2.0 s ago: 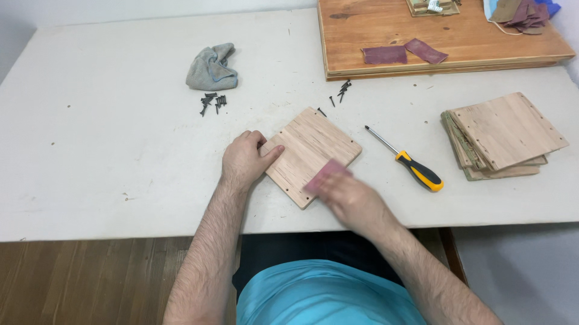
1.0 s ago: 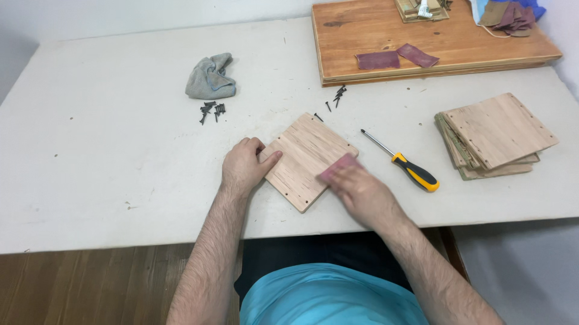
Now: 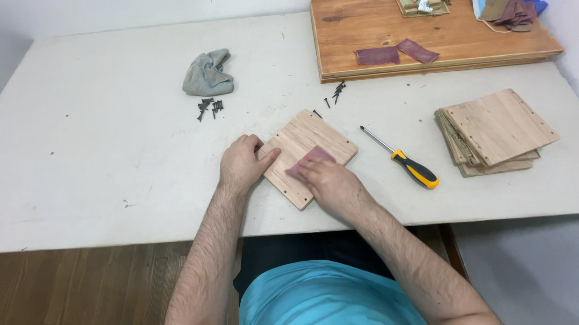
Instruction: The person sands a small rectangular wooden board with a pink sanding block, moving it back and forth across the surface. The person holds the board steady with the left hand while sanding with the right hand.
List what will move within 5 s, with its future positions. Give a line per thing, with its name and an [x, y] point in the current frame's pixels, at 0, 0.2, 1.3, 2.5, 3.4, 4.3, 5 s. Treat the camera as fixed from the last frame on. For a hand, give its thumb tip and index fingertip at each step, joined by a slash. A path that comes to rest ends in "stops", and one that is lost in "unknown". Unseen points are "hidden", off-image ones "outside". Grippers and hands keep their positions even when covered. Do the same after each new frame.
pink sandpaper piece: [310, 164] [307, 170] [315, 189] [316, 187] [329, 174] [313, 193] [337, 163]
right hand: [298, 193]/[290, 183] [298, 188]/[292, 178] [319, 199]/[313, 188] [318, 200]/[309, 188] [327, 190]/[318, 179] [314, 207]/[306, 195] [332, 188]/[324, 177]

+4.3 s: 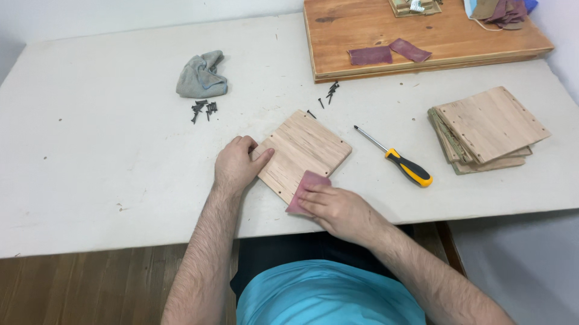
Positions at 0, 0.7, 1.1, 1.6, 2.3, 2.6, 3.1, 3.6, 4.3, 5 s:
pink sandpaper piece: [308, 193] [332, 163] [339, 162] [335, 147] [306, 158] [320, 132] [299, 119] [295, 116] [288, 124] [281, 132]
left hand: [273, 147]/[255, 148] [274, 150]/[256, 150] [272, 149]/[255, 150] [272, 148]/[255, 149] [272, 148]/[255, 148] [271, 147]/[255, 148] [281, 167]/[257, 150] stops
right hand: [310, 207]/[301, 196] [327, 188]/[319, 177] [329, 186]/[322, 172] [322, 172]/[316, 159] [304, 176]/[295, 164] [306, 157]/[300, 147] [282, 138]/[277, 130] [279, 136]/[273, 129] [282, 138]/[276, 130] [281, 140]/[275, 132]

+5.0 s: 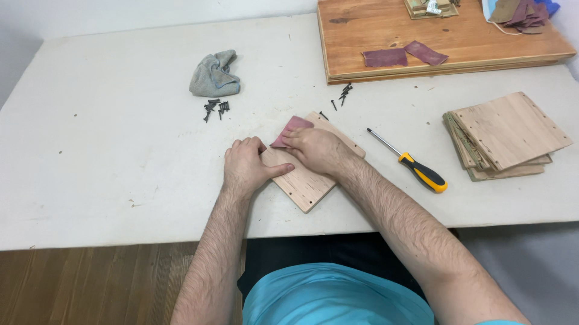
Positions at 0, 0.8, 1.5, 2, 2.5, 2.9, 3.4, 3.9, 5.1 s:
pink sandpaper piece: [292, 134] [289, 133] [296, 129] [285, 136] [287, 135] [294, 134] [313, 122] [309, 121] [302, 129]
left hand: [292, 169]/[264, 153] [291, 169]/[263, 154] [307, 224]/[304, 189] [314, 213]/[307, 188] stops
right hand: [292, 142]/[286, 133] [284, 141]/[280, 134] [281, 144]/[278, 136] [268, 161]/[263, 152] [271, 155]/[265, 148] [286, 149]/[280, 142] [302, 134]/[299, 126] [296, 136]/[291, 127] [290, 142]/[287, 133]

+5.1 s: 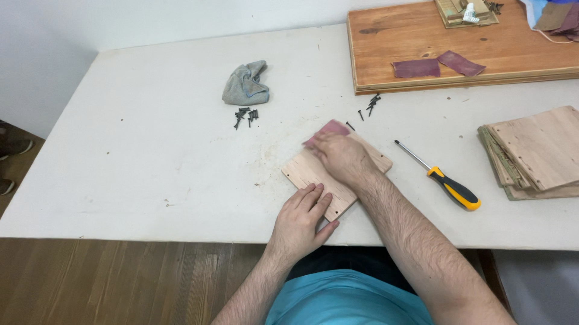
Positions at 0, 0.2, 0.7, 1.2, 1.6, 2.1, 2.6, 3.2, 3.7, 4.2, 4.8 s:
pink sandpaper piece: [327, 136] [335, 129] [320, 140] [327, 133] [329, 133] [332, 127] [312, 143] [310, 143] [301, 153] [311, 144] [333, 126]
right hand: [314, 149]/[312, 140] [319, 143]/[315, 134] [312, 152]/[308, 142] [311, 146]/[307, 136] [309, 148]/[305, 140] [311, 147]/[308, 140] [301, 156]/[296, 151] [301, 154]/[298, 147] [293, 166]/[288, 156] [302, 157]/[296, 150] [318, 140]/[313, 133]

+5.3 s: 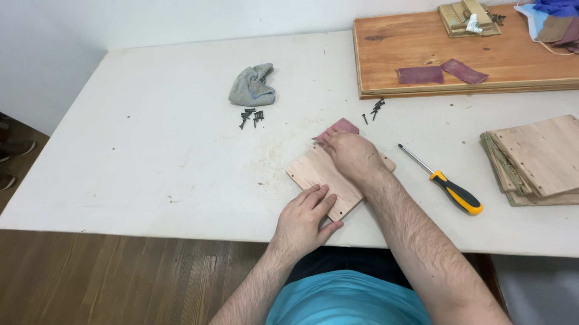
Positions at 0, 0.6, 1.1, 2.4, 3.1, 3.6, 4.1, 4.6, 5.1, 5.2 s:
pink sandpaper piece: [337, 134] [332, 138] [338, 133] [320, 148] [313, 156] [330, 142] [328, 141] [328, 153] [322, 159] [341, 145]
left hand: [340, 223]/[335, 197] [339, 223]/[335, 196] [340, 223]/[335, 198] [341, 223]/[335, 198] [341, 223]/[335, 198] [336, 222]/[334, 207] stops
right hand: [320, 149]/[317, 142] [320, 152]/[316, 145] [323, 150]/[321, 146] [315, 158]/[310, 150] [303, 172]/[298, 166] [318, 159]/[312, 151] [321, 150]/[316, 143] [332, 161]/[320, 155] [325, 168]/[320, 160] [332, 162]/[326, 152]

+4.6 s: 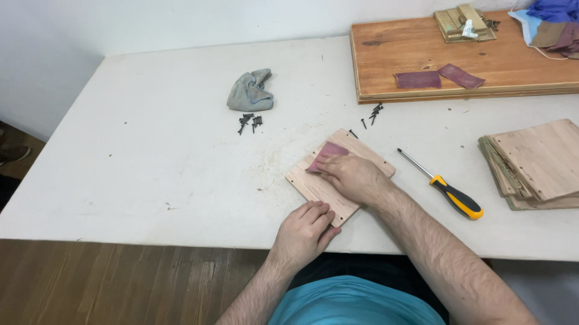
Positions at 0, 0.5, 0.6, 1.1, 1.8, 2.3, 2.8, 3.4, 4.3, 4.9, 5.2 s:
pink sandpaper piece: [327, 159] [320, 165] [340, 150] [362, 191] [365, 195] [389, 184] [378, 181] [384, 184] [323, 195] [338, 187] [360, 192]
left hand: [340, 226]/[333, 216] [336, 229]/[333, 213] [335, 229]/[332, 215] [335, 231]/[332, 215] [336, 229]/[331, 214] [335, 230]/[330, 216] [334, 230]/[330, 214] [346, 250]/[324, 206] [305, 213]/[301, 181] [309, 204]/[300, 181] [314, 201]/[301, 184]
right hand: [330, 166]/[318, 161] [323, 174]/[319, 165] [330, 167]/[324, 157] [360, 205]/[352, 192] [359, 213]/[353, 198] [368, 211]/[362, 197] [365, 206]/[359, 193] [363, 211]/[358, 196] [323, 210]/[317, 197] [330, 207]/[322, 194] [353, 213]/[346, 199]

